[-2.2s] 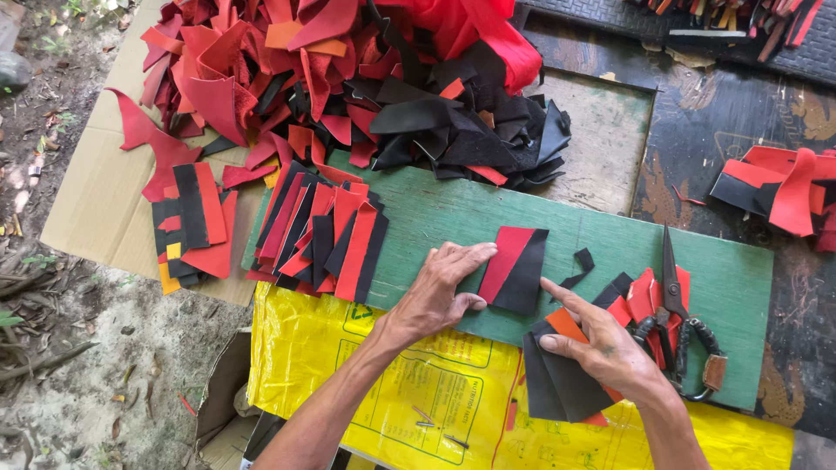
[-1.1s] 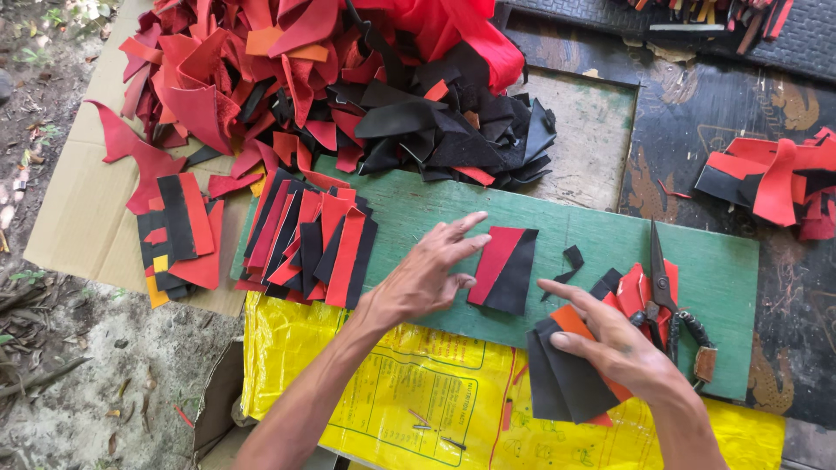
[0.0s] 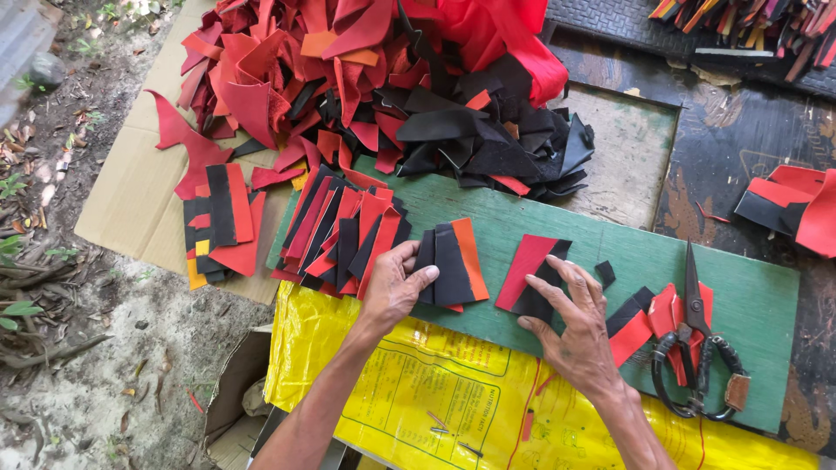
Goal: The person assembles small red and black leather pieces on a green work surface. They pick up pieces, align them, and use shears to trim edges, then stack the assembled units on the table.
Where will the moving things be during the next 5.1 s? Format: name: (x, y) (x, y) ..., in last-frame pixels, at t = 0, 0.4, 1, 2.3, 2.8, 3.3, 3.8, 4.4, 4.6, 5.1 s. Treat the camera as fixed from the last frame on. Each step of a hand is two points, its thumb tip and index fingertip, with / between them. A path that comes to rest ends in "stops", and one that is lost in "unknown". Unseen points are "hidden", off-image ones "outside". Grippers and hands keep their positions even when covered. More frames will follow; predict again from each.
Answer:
stack of black and orange leather panels: (451, 265) (469, 275) (452, 291) (211, 218) (211, 218) hidden hidden hidden hidden hidden
black leather panel with red stripe: hidden hidden hidden (353, 254) (340, 223) (228, 209) (211, 213) (211, 213) (211, 213) hidden
bunch of red and black leather panels: (371, 245) (371, 245) (371, 245) (462, 228) (444, 250) (368, 239) (431, 216) (432, 254) (419, 257) (379, 265)
half red, half black leather panel: hidden hidden hidden hidden hidden hidden (344, 255) (346, 247) (312, 228) (214, 192)
left hand: (438, 270)/(440, 245) (451, 279)/(454, 253) (436, 281)/(436, 267) (351, 264)/(332, 223) (327, 214)/(325, 205) (232, 198)/(220, 178) (314, 237)/(298, 220) (332, 251)/(332, 239) (295, 229)/(287, 215) (281, 216)/(265, 195)
right hand: (519, 325)/(526, 276) (501, 289)/(508, 259) (488, 298)/(497, 266) (478, 214)/(476, 192) (459, 228)/(456, 204) (374, 249)/(389, 179) (459, 190)/(461, 172) (447, 223)/(445, 206) (433, 228)/(434, 210) (382, 253)/(395, 218)

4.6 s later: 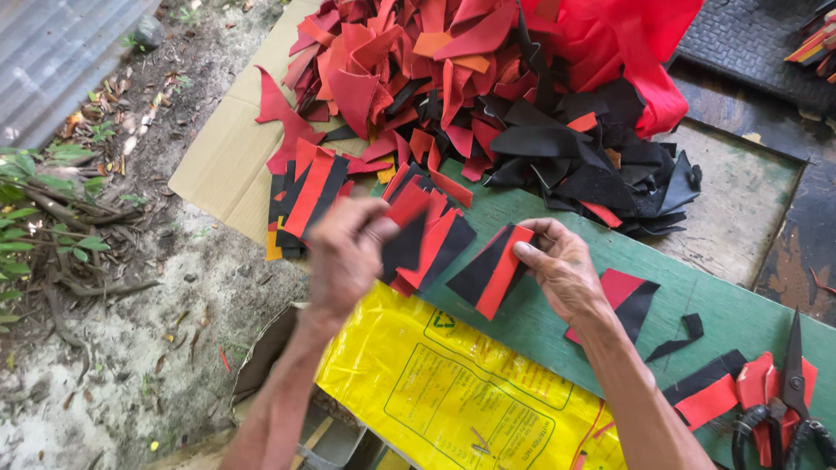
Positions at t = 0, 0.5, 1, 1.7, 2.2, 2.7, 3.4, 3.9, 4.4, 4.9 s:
bunch of red and black leather panels: (492, 272) (450, 271) (473, 269) (525, 262) (442, 252) (316, 178) stops
half red, half black leather panel: (406, 227) (320, 175) (320, 175) (320, 175) hidden hidden hidden hidden hidden hidden
red-edged black leather panel: hidden hidden (421, 215) (396, 195) (316, 182) hidden hidden hidden hidden hidden
small stack of black panels with red edge: hidden hidden hidden (421, 253) (419, 252) (416, 251) (500, 274) (523, 283) (488, 261) (488, 261)
left hand: (386, 223)/(382, 209) (372, 207)/(362, 184) (459, 216)/(457, 203) (397, 193)/(394, 181) (385, 204)/(379, 177) (318, 181)/(281, 147) (320, 183)/(271, 141) (518, 298)/(494, 254) (500, 284)/(494, 241) (604, 321)/(625, 282)
right hand: (517, 246)/(519, 227) (459, 261)/(479, 229) (493, 254)/(507, 234) (545, 239)/(547, 217) (468, 225)/(467, 204) (430, 252)/(461, 204) (514, 259)/(519, 227) (652, 350)/(658, 333) (721, 377)/(711, 359) (748, 456)/(750, 439)

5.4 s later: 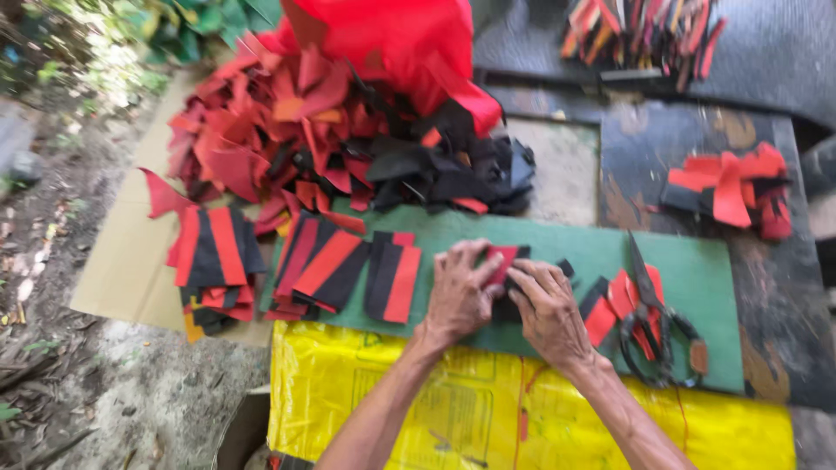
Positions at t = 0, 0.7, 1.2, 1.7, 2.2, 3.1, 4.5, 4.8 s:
curved crimson leather scrap: hidden hidden (304, 42) (515, 233) (519, 242) (519, 231) stops
left hand: (499, 291)/(501, 256) (301, 112)/(292, 109) (311, 50)/(300, 41) (495, 217)/(492, 214) (490, 231)/(491, 223) (492, 220)/(491, 209) (491, 217)/(494, 207) (495, 230)/(496, 209)
right hand: (513, 293)/(511, 267) (503, 306)/(504, 270) (505, 303)/(507, 265) (508, 303)/(511, 264) (497, 323)/(515, 262) (512, 316)/(513, 259) (514, 306)/(517, 249) (508, 300)/(517, 246)

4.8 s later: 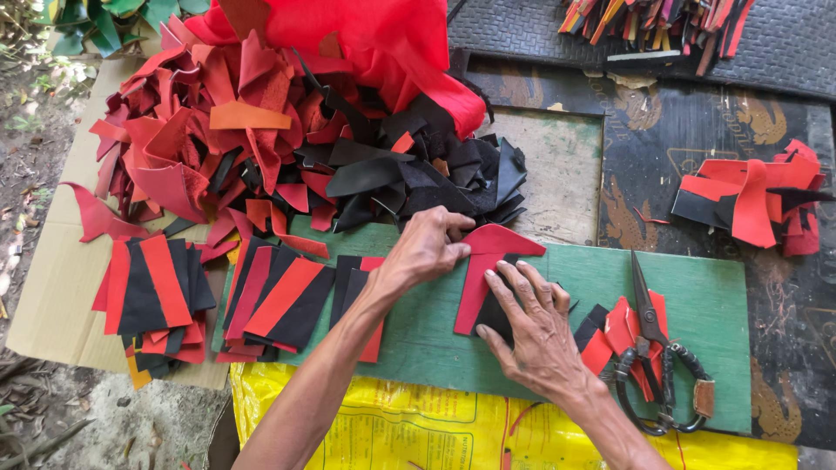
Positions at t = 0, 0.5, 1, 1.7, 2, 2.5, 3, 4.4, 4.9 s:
curved crimson leather scrap: (502, 242) (499, 238) (499, 238) (498, 238) (473, 246) stops
long curved black leather scrap: (367, 175) (367, 175) (367, 175) (367, 175) (367, 175) (367, 175) (367, 175) (305, 148) (351, 169)
left hand: (467, 247)/(469, 221) (464, 248)/(469, 222) (466, 248)/(470, 223) (459, 243)/(463, 220) (418, 335)/(420, 318) (529, 423)/(523, 379) (564, 420)/(563, 385) (300, 142)/(287, 113) (347, 165)/(335, 138)
right hand: (481, 332)/(489, 272) (476, 340)/(488, 271) (474, 338)/(486, 270) (494, 325)/(487, 277) (539, 303)/(537, 268) (574, 369)/(568, 340) (578, 360)/(592, 327) (577, 354)/(595, 322) (457, 312)/(466, 269)

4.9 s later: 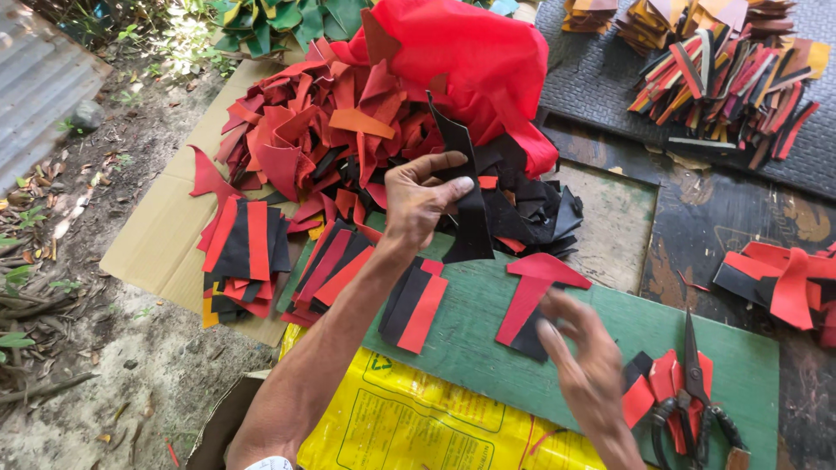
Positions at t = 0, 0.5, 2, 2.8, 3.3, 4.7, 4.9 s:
long curved black leather scrap: (464, 187) (379, 119) (377, 111) (425, 137) stops
tapered black leather strip: hidden hidden hidden hidden (363, 160) (516, 405) (521, 386)
bunch of black leather scraps: (512, 209) (468, 210) (479, 159) (481, 161) (450, 168) (476, 181) (476, 181)
left hand: (470, 181)/(464, 158) (373, 116)/(362, 87) (348, 104)/(340, 78) (343, 169)/(338, 165) (316, 114)/(313, 119) (494, 380)/(492, 378) (495, 363)/(490, 356)
right hand: (540, 327)/(551, 292) (475, 231)/(492, 211) (454, 189)/(454, 178) (416, 219)/(400, 197) (459, 173)/(456, 154) (536, 430)/(537, 410) (555, 403)/(558, 388)

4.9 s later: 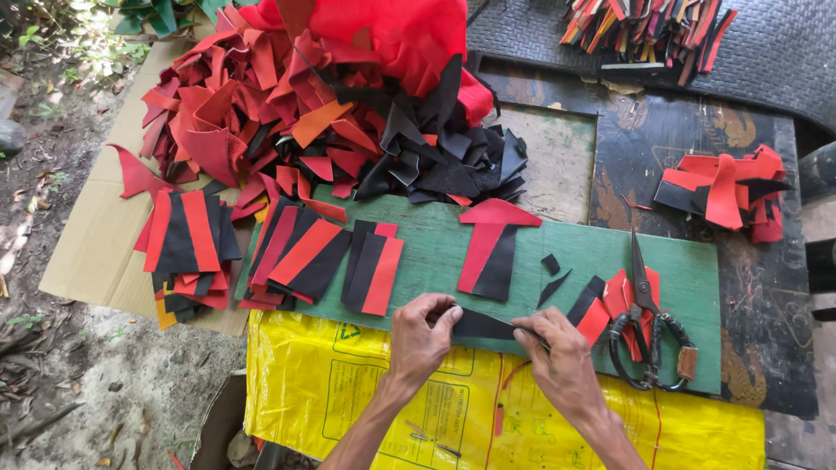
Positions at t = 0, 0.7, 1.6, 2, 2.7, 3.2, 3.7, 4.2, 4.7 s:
tapered black leather strip: (486, 326) (490, 315) (489, 334) (476, 317) (509, 295) (489, 302) (497, 303) (498, 323) (482, 316)
left hand: (458, 310)/(453, 304) (463, 316)/(444, 286) (453, 336)/(461, 325) (445, 300)/(440, 290) (465, 268)/(462, 269) (453, 282)/(453, 279) (456, 302)/(456, 291) (454, 329)/(455, 307) (457, 308)/(447, 285)
right hand: (519, 336)/(520, 322) (527, 327)/(526, 313) (511, 337)/(521, 327) (504, 345)/(508, 322) (549, 314)/(550, 302) (527, 323)/(518, 311) (536, 310)/(539, 308) (521, 326)/(528, 301) (504, 333)/(504, 319)

